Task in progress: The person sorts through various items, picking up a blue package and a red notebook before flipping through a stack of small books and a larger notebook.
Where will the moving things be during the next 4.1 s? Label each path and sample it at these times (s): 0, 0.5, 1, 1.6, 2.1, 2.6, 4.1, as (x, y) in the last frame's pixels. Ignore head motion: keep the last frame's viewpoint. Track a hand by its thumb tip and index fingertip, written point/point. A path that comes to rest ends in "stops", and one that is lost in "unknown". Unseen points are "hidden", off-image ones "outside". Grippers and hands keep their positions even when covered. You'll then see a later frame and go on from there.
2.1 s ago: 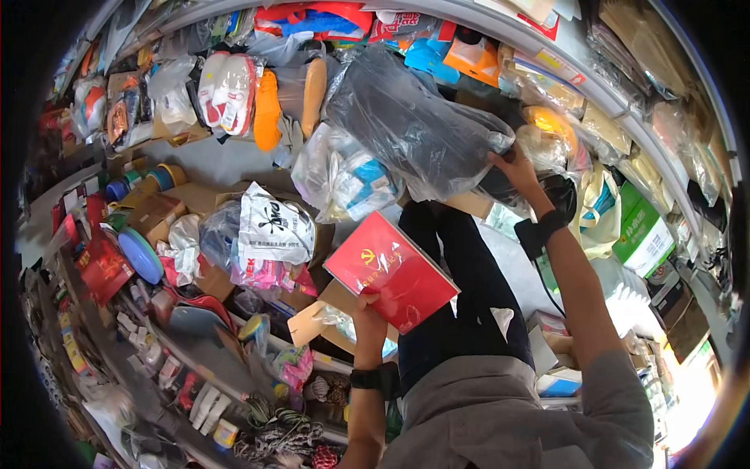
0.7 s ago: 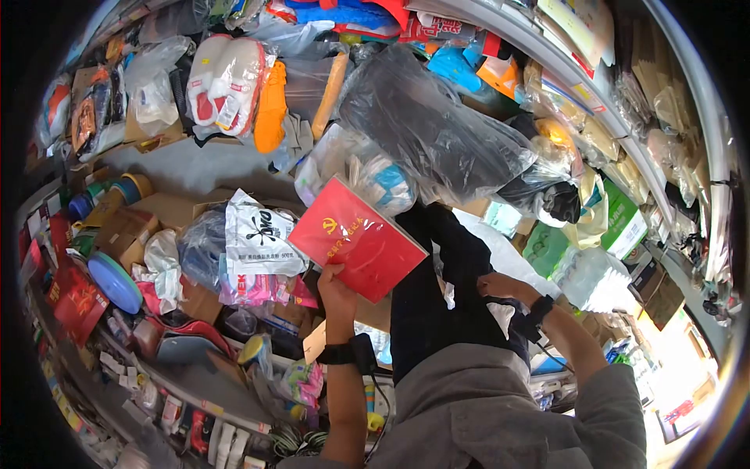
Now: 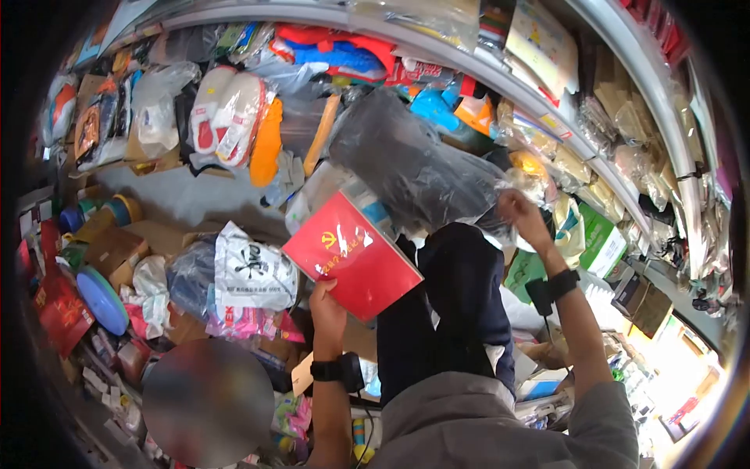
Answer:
red notebook in plastic wrap: (352, 256) (382, 232) (382, 230) (391, 231) (391, 227) (365, 199) (442, 271)
peach and blue-yellow cartoon booklets: (543, 45) (543, 45) (544, 42) (557, 68) (458, 183) (428, 214) (420, 216)
left hand: (330, 280)/(335, 263) (357, 254)/(363, 240) (358, 252)/(362, 240) (371, 251)/(376, 238) (387, 234)/(388, 222) (400, 227)/(400, 215) (410, 236)/(405, 222)
right hand: (504, 204)/(501, 194) (562, 83)/(563, 93) (543, 73)/(575, 83) (566, 108)/(567, 98) (497, 214)/(498, 190) (478, 232)/(474, 221) (562, 65)/(565, 67)

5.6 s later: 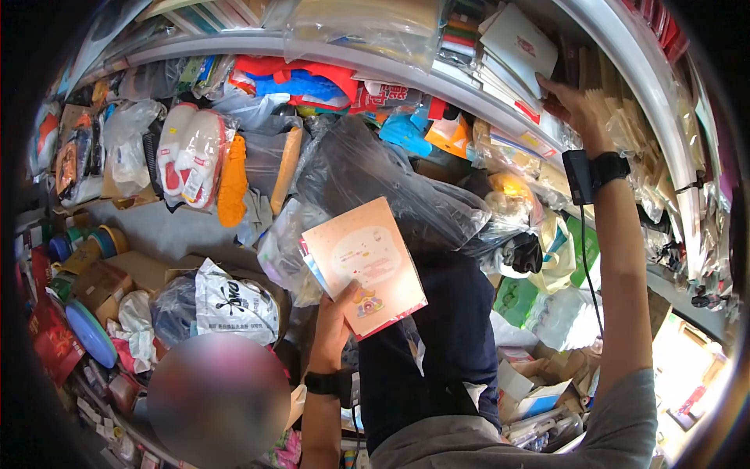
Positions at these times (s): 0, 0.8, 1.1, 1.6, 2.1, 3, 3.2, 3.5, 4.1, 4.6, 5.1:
red notebook in plastic wrap: (393, 321) (388, 312) (370, 303) (291, 212) (287, 210) (294, 298) stops
peach and blue-yellow cartoon booklets: (364, 265) (359, 264) (353, 259) (318, 214) (318, 216) (332, 395) stops
stack of pink and white cartoon notebooks: (519, 49) (511, 41) (517, 66) (499, 74) (520, 78) hidden hidden hidden hidden hidden hidden
left hand: (353, 283)/(352, 270) (348, 279)/(349, 266) (342, 266)/(341, 258) (312, 219)/(308, 213) (300, 230)/(282, 223) outside/(470, 408) outside unknown
right hand: (536, 75)/(542, 88) (532, 75)/(533, 64) (541, 101)/(540, 84) (533, 83)/(526, 92) (541, 111)/(540, 102) (600, 395)/(575, 338) (596, 421)/(554, 385) (597, 384)/(550, 356) (649, 408)/(662, 356) outside (594, 455)/(598, 391)

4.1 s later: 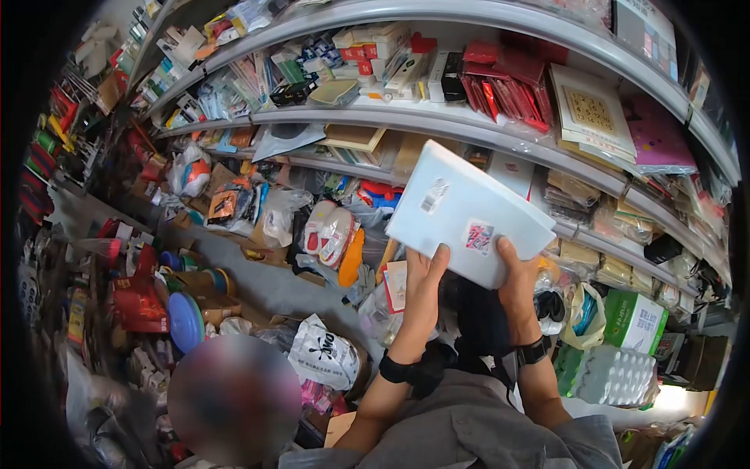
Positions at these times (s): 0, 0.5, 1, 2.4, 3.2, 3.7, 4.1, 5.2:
stack of pink and white cartoon notebooks: (469, 216) (434, 239) (444, 231) (466, 261) (482, 275) (480, 280) (478, 281) (446, 289)
left hand: (440, 248)/(426, 223) (402, 250)/(420, 235) (409, 256)/(422, 232) (438, 264)/(446, 256) (439, 266)/(454, 265) (438, 269)/(456, 265) (436, 273)/(454, 268) (437, 286)/(426, 273)
right hand: (498, 244)/(500, 229) (460, 305)/(438, 287) (481, 270)/(479, 252) (500, 246)/(482, 242) (487, 291)/(486, 272) (503, 274)/(485, 260) (487, 274)/(484, 257) (464, 280)/(471, 277)

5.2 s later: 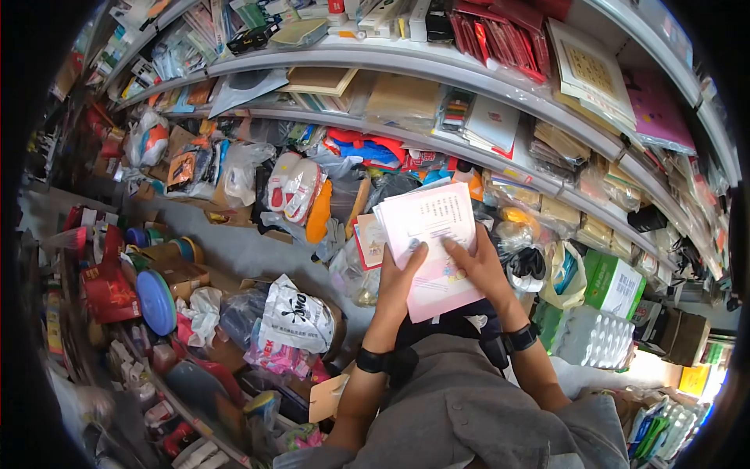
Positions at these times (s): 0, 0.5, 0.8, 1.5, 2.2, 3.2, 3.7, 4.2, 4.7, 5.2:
stack of pink and white cartoon notebooks: (431, 249) (402, 268) (402, 271) (389, 287) (394, 294) (449, 314) (446, 329) (450, 370) (455, 368) (445, 374)
left hand: (422, 246)/(407, 229) (372, 265)/(395, 256) (378, 272)/(396, 268) (357, 269)/(377, 267) (363, 276)/(382, 275) (419, 311)/(430, 301) (422, 337)/(431, 327) (437, 366)/(440, 369) (444, 366)/(445, 373) (431, 374)/(435, 374)
right hand: (453, 239)/(458, 234) (416, 305)/(434, 232) (415, 310)/(434, 244) (448, 311)/(450, 295) (529, 275)/(541, 254) (522, 258)/(526, 241) (476, 315)/(460, 311) (491, 338)/(487, 329) (484, 337)/(484, 334) (487, 345)/(488, 344)

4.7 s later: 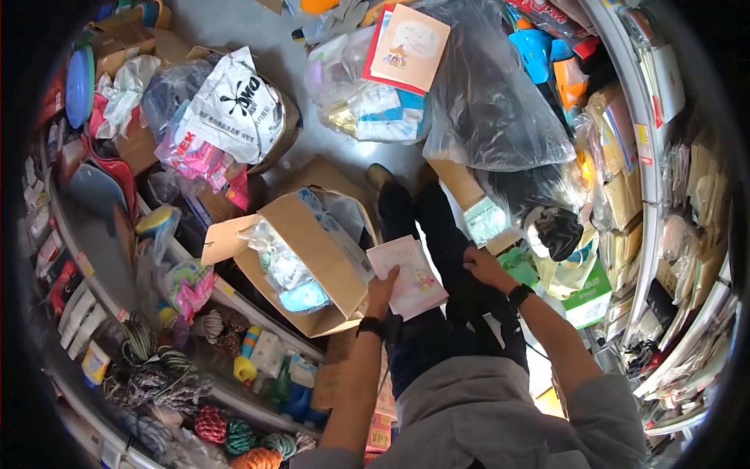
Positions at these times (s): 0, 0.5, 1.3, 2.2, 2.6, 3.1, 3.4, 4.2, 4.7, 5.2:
stack of pink and white cartoon notebooks: (407, 277) (396, 291) (372, 143) (474, 111) (530, 117) (504, 106) (498, 108) (501, 122) (503, 137) (500, 176)
lavender notebooks with sailboat picture: (666, 82) (666, 82) (666, 82) (666, 82) (666, 82) (667, 74) (670, 77) (580, 63) (490, 88) (464, 115)
left hand: (396, 268)/(390, 273) (379, 284)/(382, 280) (345, 150)/(338, 144) (443, 110)/(456, 96) (515, 108)/(519, 101) (496, 104)/(491, 99) (488, 106)/(486, 101) (490, 119)/(488, 108) (482, 127)/(482, 114) (458, 161)/(458, 138)
right hand: (465, 267)/(467, 262) (469, 289)/(468, 285) (505, 135)/(491, 109) (521, 135)/(518, 110) (655, 135)/(667, 126) (666, 106)/(678, 101) (670, 106)/(673, 104) (663, 142)/(655, 123) (544, 107)/(537, 108) (522, 141)/(520, 141)

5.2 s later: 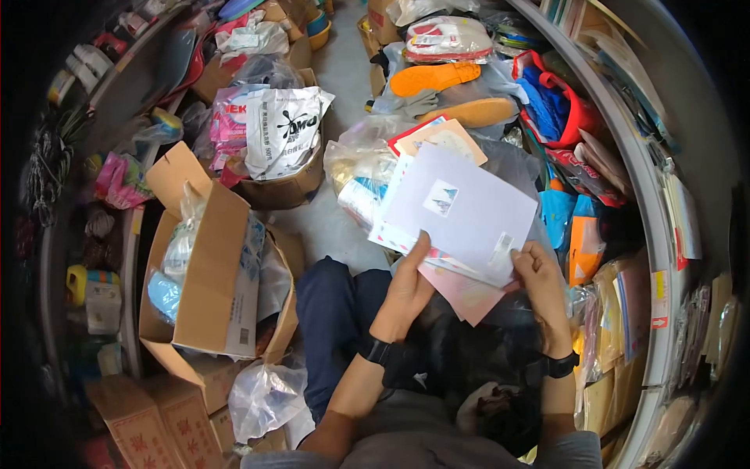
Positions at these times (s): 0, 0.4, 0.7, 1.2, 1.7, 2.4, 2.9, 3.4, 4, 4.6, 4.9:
stack of pink and white cartoon notebooks: (466, 293) (443, 317) (431, 360) (425, 308) (473, 305) (481, 267) (514, 245) (487, 286) stops
lavender notebooks with sailboat picture: (457, 213) (428, 245) (423, 286) (450, 290) (491, 292) (490, 262) (522, 239) (514, 227) (510, 252) (519, 238) (522, 231)
pale blue notebook: (686, 217) (686, 217) (686, 217) (686, 217) (686, 217) (686, 217) (686, 217) (686, 217) (694, 232) (697, 234) (688, 210)
left hand: (424, 235)/(438, 225) (404, 253)/(410, 237) (403, 279)/(404, 256) (437, 289)/(397, 219) (435, 202)/(435, 164) (476, 388)/(473, 285) (497, 348)/(521, 291) (667, 232)/(672, 202) (683, 273)/(693, 230) (703, 248)/(695, 218) (707, 212)/(692, 192)
right hand: (515, 252)/(511, 256) (504, 259)/(520, 229) (450, 296)/(460, 263) (475, 257)/(439, 258) (460, 274)/(430, 277) (505, 248)/(471, 238) (529, 248)/(494, 230) (547, 238)/(532, 222) (544, 234)/(528, 227) stops

